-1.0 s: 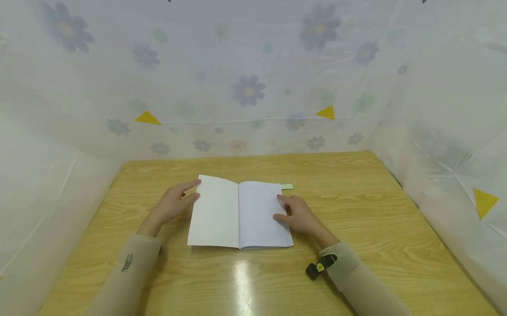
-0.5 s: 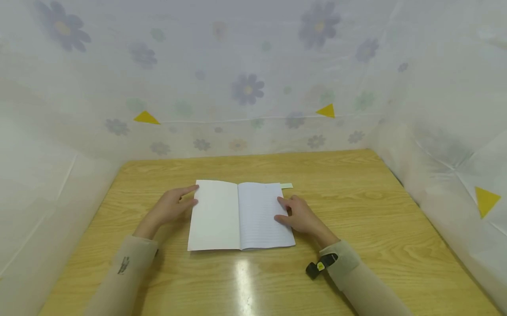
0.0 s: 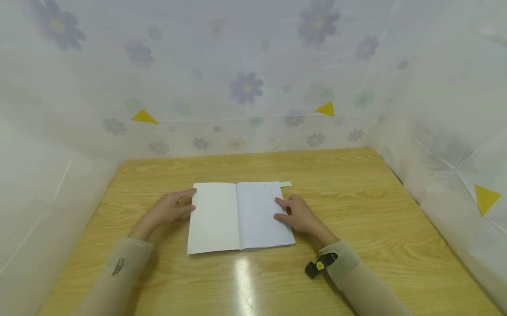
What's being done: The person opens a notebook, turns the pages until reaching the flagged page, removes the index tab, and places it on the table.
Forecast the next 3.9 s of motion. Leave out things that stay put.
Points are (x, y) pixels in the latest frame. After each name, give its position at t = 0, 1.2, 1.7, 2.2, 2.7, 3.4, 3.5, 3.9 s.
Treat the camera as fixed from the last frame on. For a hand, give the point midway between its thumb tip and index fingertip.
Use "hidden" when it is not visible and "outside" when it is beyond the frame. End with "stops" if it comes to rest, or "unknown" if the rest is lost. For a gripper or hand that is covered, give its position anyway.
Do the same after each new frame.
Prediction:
right hand: (278, 207) (280, 205) (280, 204) (277, 204) (273, 200) (261, 200) (259, 200) (251, 201)

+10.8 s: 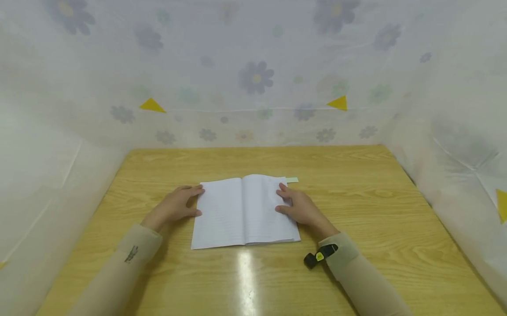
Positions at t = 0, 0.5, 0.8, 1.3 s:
right hand: (278, 199) (280, 196) (282, 194) (287, 191)

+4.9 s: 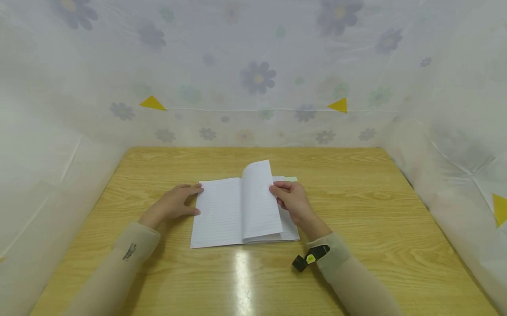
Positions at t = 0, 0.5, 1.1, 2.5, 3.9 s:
right hand: (273, 186) (263, 189) (251, 195) (239, 203) (239, 207)

